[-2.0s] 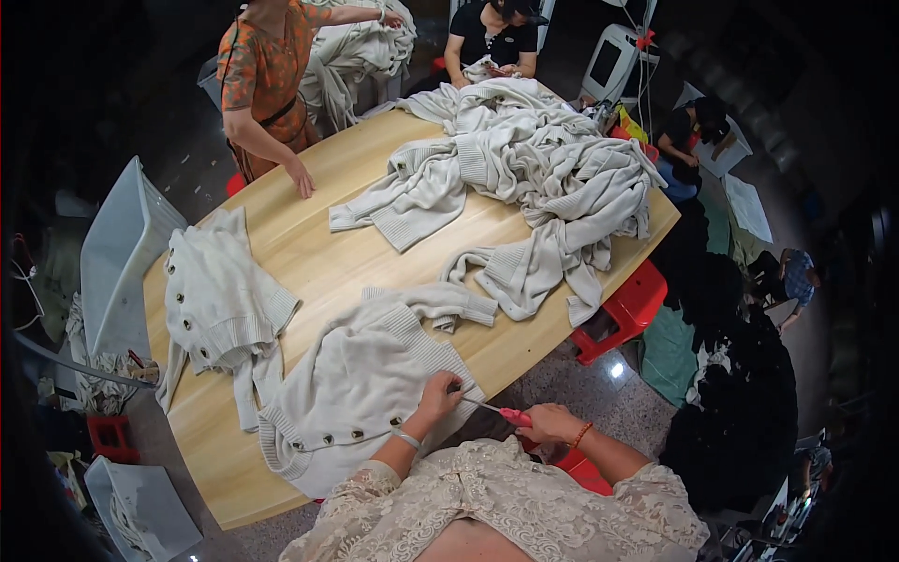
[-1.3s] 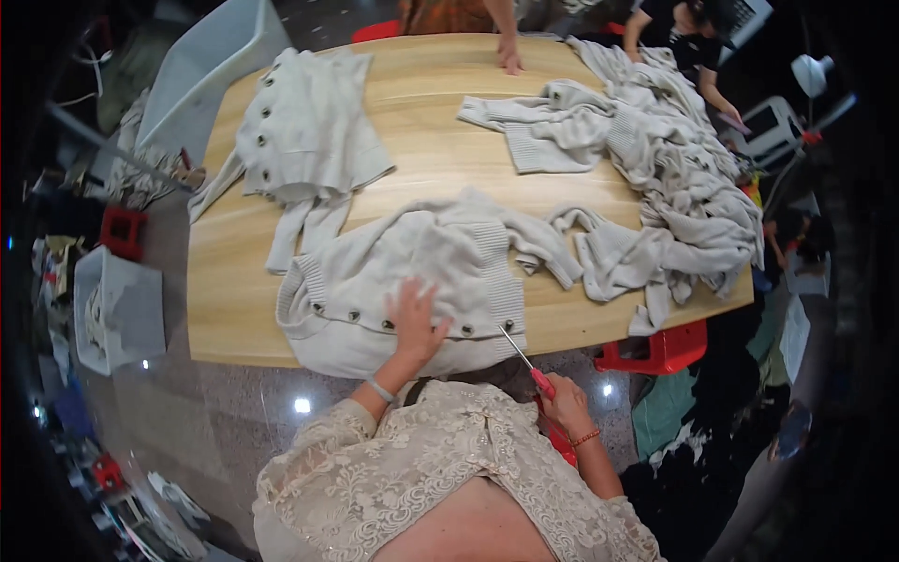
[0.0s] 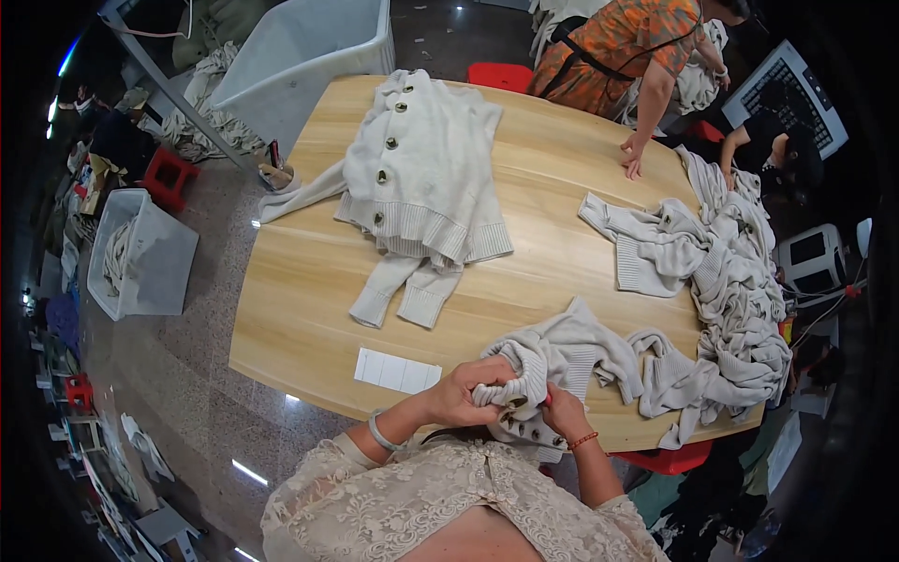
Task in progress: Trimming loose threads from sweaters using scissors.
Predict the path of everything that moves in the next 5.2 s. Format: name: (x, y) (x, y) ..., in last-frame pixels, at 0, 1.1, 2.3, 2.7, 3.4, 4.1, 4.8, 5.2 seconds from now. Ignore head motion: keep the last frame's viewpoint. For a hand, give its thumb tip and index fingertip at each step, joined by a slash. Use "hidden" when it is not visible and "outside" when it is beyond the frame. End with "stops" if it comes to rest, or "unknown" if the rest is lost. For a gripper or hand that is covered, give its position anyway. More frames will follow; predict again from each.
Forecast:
red-handled scissors: hidden (541, 383) (510, 377) (528, 350) (519, 370) (527, 367) (541, 404) (611, 456)
light grey buttoned cardigan: (545, 372) (516, 366) (493, 352) (448, 269) (474, 182) stops
light grey buttoned cardigan: (426, 169) (414, 159) (425, 151) stops
left hand: (495, 409)/(515, 389) (485, 210)/(481, 195) (470, 322)/(450, 294) (373, 207)/(382, 189) (403, 49)/(384, 32) (768, 506)/(765, 505) outside/(767, 546) unknown
right hand: (543, 405)/(544, 386) (541, 395)/(541, 382) (524, 396)/(523, 384) (539, 372)/(538, 358) (529, 394)/(529, 387) (536, 392)/(535, 383) (551, 423)/(567, 405) (601, 463)/(606, 460)

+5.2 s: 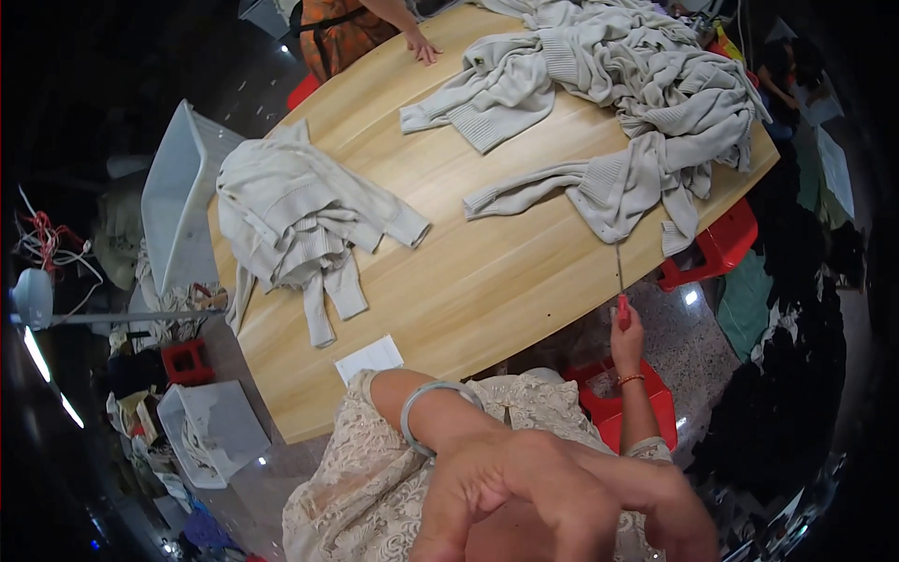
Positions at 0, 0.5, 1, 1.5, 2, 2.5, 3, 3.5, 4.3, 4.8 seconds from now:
red-handled scissors: (622, 296) (619, 365) (580, 385) (583, 366) (615, 361) (602, 455) (619, 447) hidden hidden hidden
light grey buttoned cardigan: (292, 208) (292, 208) (297, 188) (240, 230) (391, 287) (398, 266) (399, 261) (402, 275) (388, 279) (378, 301)
left hand: outside (289, 197)/(255, 209) (282, 220)/(259, 237) (223, 224)/(234, 211) (439, 312)/(449, 314) (420, 282)/(429, 289) (408, 283)/(417, 289) (433, 291)/(441, 302) (381, 346)/(367, 322) (333, 367)/(335, 346)
right hand: (615, 310)/(623, 303) (609, 384)/(624, 371) (577, 406)/(591, 386) (582, 384)/(587, 368) (603, 375)/(611, 375) (587, 465)/(585, 469) (610, 452)/(611, 452) (628, 424)/(638, 423) (426, 263)/(419, 245) (431, 304)/(414, 289)

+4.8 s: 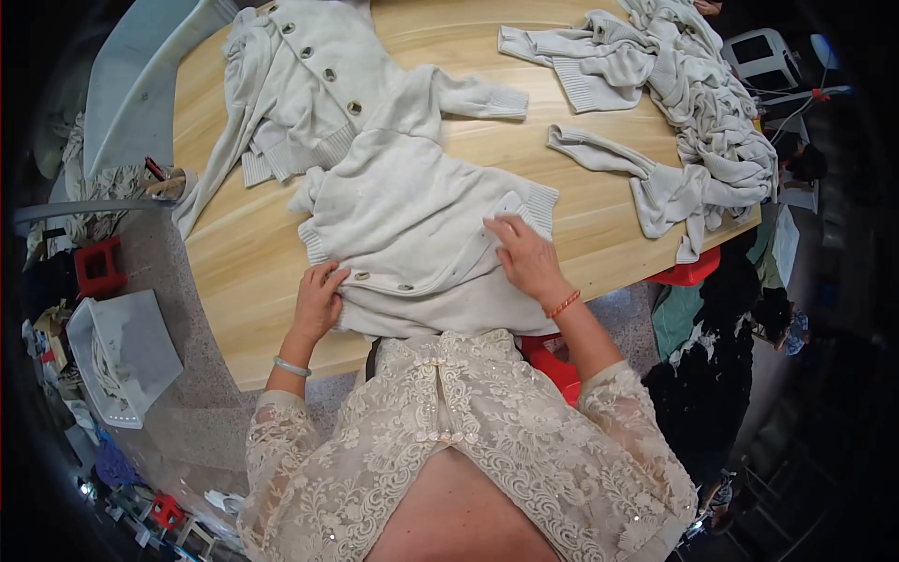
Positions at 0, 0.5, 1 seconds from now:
light grey buttoned cardigan: (419, 225) (425, 242) (443, 235)
left hand: (333, 296)/(346, 270) (329, 289)/(340, 268) (316, 257)/(318, 250)
right hand: (504, 249)/(490, 227) (531, 212)/(533, 203) (560, 148)/(563, 140)

